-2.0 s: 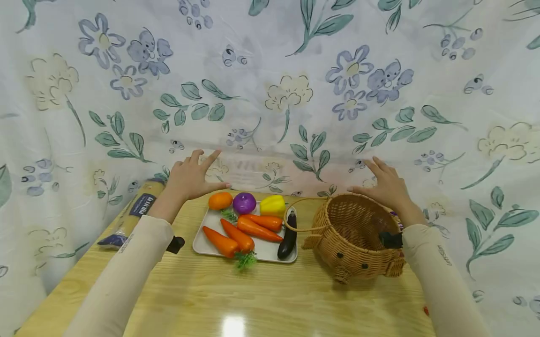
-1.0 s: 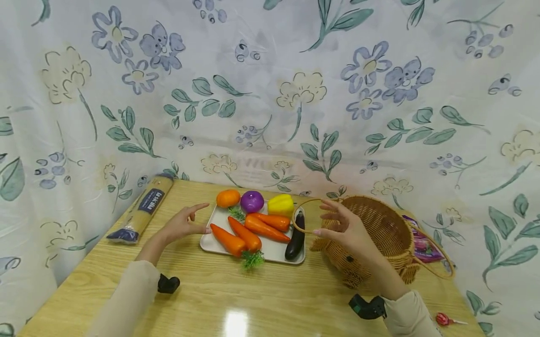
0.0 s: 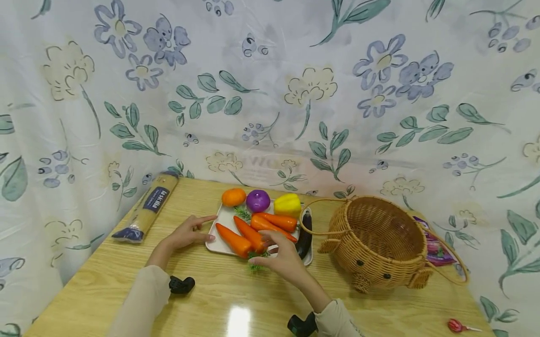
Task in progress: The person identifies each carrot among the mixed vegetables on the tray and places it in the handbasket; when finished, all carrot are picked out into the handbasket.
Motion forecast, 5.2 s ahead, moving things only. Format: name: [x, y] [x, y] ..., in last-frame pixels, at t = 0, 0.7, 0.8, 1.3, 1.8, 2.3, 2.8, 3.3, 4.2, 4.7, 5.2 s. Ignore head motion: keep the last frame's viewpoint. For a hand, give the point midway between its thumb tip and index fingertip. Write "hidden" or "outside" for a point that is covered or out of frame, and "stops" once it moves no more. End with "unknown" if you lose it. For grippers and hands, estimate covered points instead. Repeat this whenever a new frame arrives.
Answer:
orange carrot with green leaves: [235, 241] [235, 241] [233, 240] [231, 240] [234, 239] [255, 227] [300, 213] [328, 213] [375, 204] [391, 207] [381, 211]
right hand: [248, 245] [229, 245] [230, 246] [231, 246] [234, 244] [258, 231] [306, 218] [334, 217] [381, 206] [399, 207] [384, 211]

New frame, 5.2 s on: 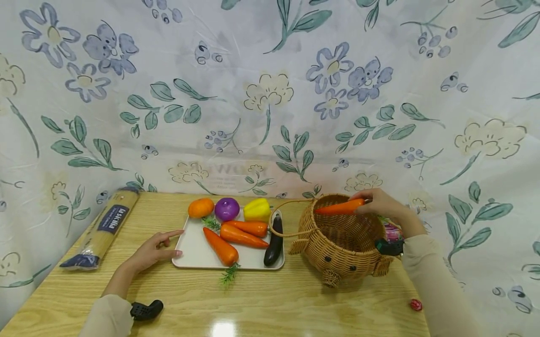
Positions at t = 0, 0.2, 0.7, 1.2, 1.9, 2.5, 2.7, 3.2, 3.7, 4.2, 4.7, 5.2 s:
orange carrot with green leaves: [343, 208] [337, 209] [332, 216] [331, 223] [335, 230] stops
orange carrot with green leaves: [221, 247] [221, 247] [221, 247] [221, 247] [221, 247] [221, 247] [221, 247] [221, 247] [215, 243] [218, 245] [226, 238] [243, 230]
right hand: [346, 207] [340, 209] [334, 218] [335, 227] [327, 209] [260, 224] [241, 234] [215, 252] [215, 252] [221, 249] [231, 239] [250, 231]

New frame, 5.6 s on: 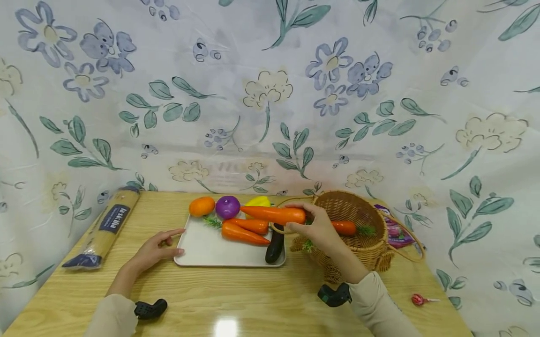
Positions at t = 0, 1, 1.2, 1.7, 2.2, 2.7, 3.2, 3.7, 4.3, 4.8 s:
orange carrot with green leaves: [276, 214] [330, 205] [342, 200] [348, 209] [337, 211] [333, 220] [331, 228] [335, 233] [337, 238] [337, 238]
right hand: [280, 215] [334, 205] [346, 201] [350, 207] [335, 209] [331, 221] [331, 228] [335, 233] [321, 217] [278, 209]

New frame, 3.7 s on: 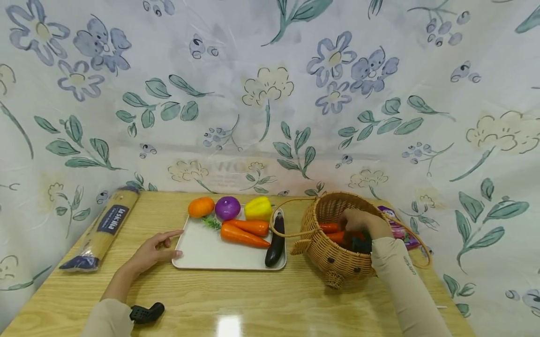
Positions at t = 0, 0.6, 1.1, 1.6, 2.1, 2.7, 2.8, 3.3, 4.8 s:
orange carrot with green leaves: [242, 236] [242, 236] [242, 236] [242, 236] [234, 237] [226, 249] [226, 249] [223, 248] [228, 243]
right hand: [337, 236] [323, 220] [278, 212] [229, 231] [219, 238] [205, 258] [203, 259] [204, 247] [218, 241]

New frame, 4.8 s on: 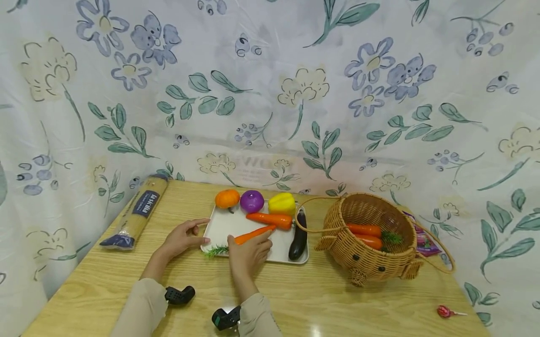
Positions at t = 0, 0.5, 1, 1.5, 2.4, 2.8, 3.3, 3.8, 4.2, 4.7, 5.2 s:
orange carrot with green leaves: [251, 236] [253, 236] [254, 238] [253, 237] [305, 230] [333, 227] [374, 209] [401, 203] [400, 205] [390, 205] [386, 207]
right hand: [246, 233] [250, 234] [254, 240] [248, 242] [294, 236] [313, 234] [349, 217] [377, 209] [379, 210] [364, 208] [361, 214]

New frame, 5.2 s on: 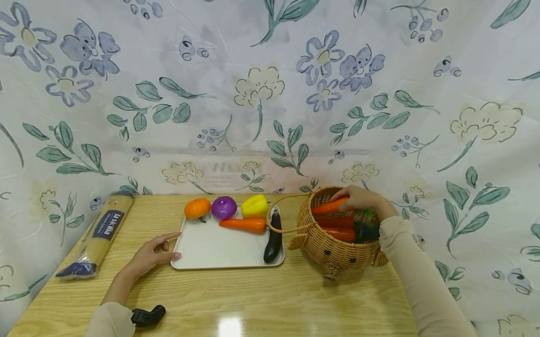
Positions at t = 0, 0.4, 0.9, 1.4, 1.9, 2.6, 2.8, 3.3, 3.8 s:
right hand: [330, 208] [327, 211] [329, 211] [328, 211] [322, 204] [291, 207] [276, 215] [241, 232] [234, 230]

